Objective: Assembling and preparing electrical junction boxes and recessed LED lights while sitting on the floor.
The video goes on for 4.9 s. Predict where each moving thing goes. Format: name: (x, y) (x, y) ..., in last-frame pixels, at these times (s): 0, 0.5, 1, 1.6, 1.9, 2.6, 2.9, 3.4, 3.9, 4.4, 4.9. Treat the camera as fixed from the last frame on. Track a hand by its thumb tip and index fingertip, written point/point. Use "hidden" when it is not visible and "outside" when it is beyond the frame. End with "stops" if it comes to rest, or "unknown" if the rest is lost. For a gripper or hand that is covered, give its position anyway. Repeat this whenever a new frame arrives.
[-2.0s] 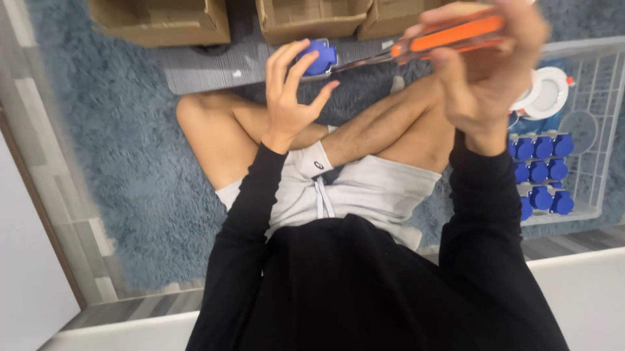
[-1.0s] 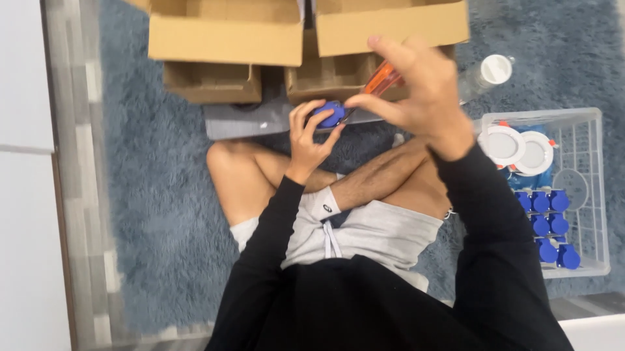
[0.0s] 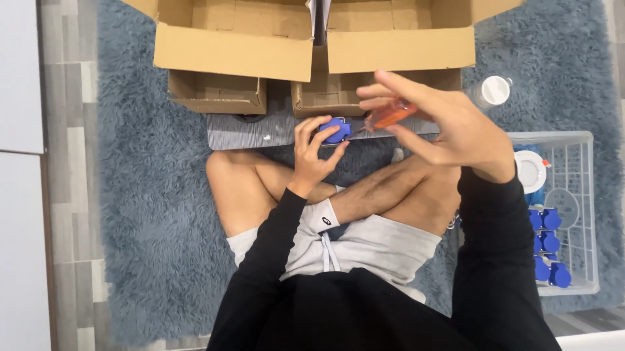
orange-handled screwdriver: (385, 117) (381, 109) (380, 117) (381, 123) (379, 120) (382, 124) (375, 115) (372, 134) (366, 127) (376, 138) (505, 158)
left hand: (344, 142)/(337, 128) (345, 142)/(337, 128) (344, 141)/(337, 127) (344, 141)/(336, 128) (344, 141)/(336, 127) (345, 143)/(335, 127) (344, 142)/(334, 126) (343, 144)/(333, 129) (343, 143)/(331, 130) (344, 144)/(335, 130) (343, 171)/(343, 163)
right hand: (395, 137)/(379, 75) (343, 107)/(371, 69) (366, 127)/(365, 86) (388, 135)/(370, 74) (363, 129)/(362, 87) (372, 135)/(360, 90) (338, 118)/(363, 76) (375, 138)/(354, 100) (334, 133)/(344, 90) (361, 148)/(363, 114) (526, 165)/(586, 153)

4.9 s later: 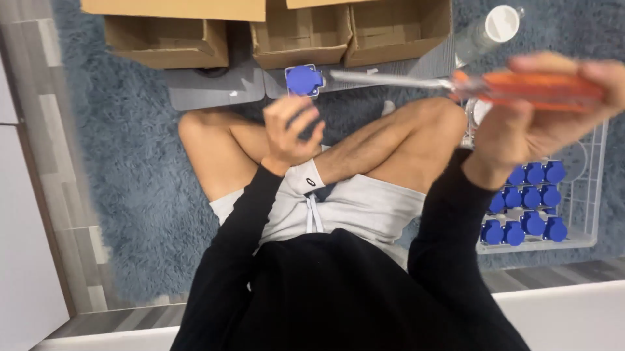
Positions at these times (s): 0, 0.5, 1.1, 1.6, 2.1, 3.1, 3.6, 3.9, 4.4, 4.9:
orange-handled screwdriver: (493, 88) (458, 134) (444, 127) (420, 124) (397, 127) (397, 124) (336, 120) (257, 93) (242, 53) (286, 44)
junction box with blue socket cap: (304, 81) (304, 81) (304, 81) (304, 81) (304, 81) (304, 81) (304, 81) (304, 81) (323, 73) (322, 71)
left hand: (322, 120)/(318, 110) (331, 89)/(332, 84) (335, 98)/(339, 91) (322, 121)/(325, 114) (303, 128)/(306, 120) (305, 134)/(306, 124) (335, 134)/(335, 108) (279, 101)/(257, 73) (261, 63)/(185, 27) (308, 66)/(267, 13)
right hand: (519, 95)/(594, 71) (482, 134)/(502, 123) (476, 123)/(488, 112) (448, 123)/(461, 112) (421, 125)/(439, 115) (416, 124)/(438, 106) (324, 131)/(336, 88) (331, 92)/(338, 54) (323, 94)/(327, 60) (323, 92)/(326, 57)

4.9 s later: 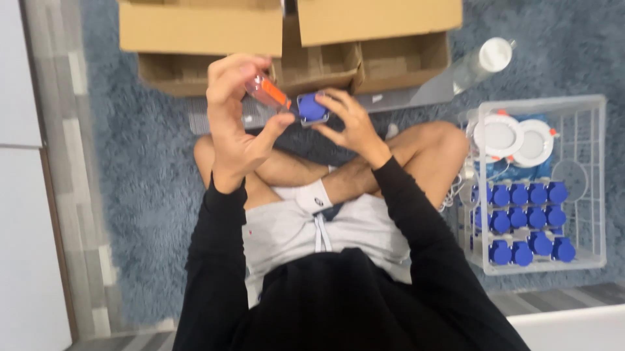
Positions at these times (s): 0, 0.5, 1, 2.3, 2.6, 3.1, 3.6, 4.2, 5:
orange-handled screwdriver: (272, 94) (285, 99) (283, 99) (277, 92) (278, 87) (282, 90) (284, 91) (279, 87) (279, 87)
left hand: (294, 112)/(254, 70) (273, 102)/(290, 72) (279, 100)/(286, 68) (279, 101)/(273, 52) (259, 81)/(266, 41) (273, 88)/(279, 52) (292, 105)/(283, 56) (269, 90)/(271, 49) (271, 92)/(270, 52)

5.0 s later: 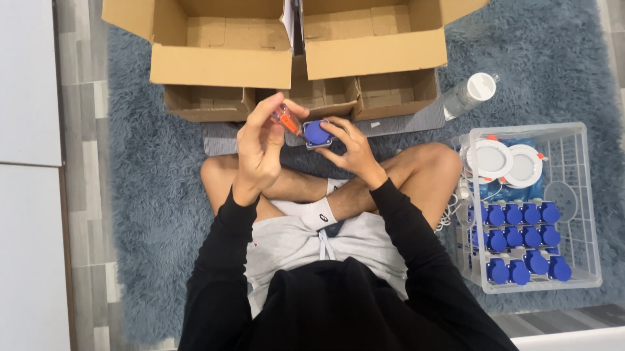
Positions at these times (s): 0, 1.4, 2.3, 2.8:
orange-handled screwdriver: (289, 122) (138, 99) (135, 186) (224, 179)
left hand: (282, 126)/(282, 94) (150, 101)/(100, 93) (142, 186)/(52, 225) (234, 181)/(167, 173)
right hand: (317, 148)/(321, 123) (317, 153)/(320, 128) (321, 147)/(330, 122) (326, 176)/(322, 169)

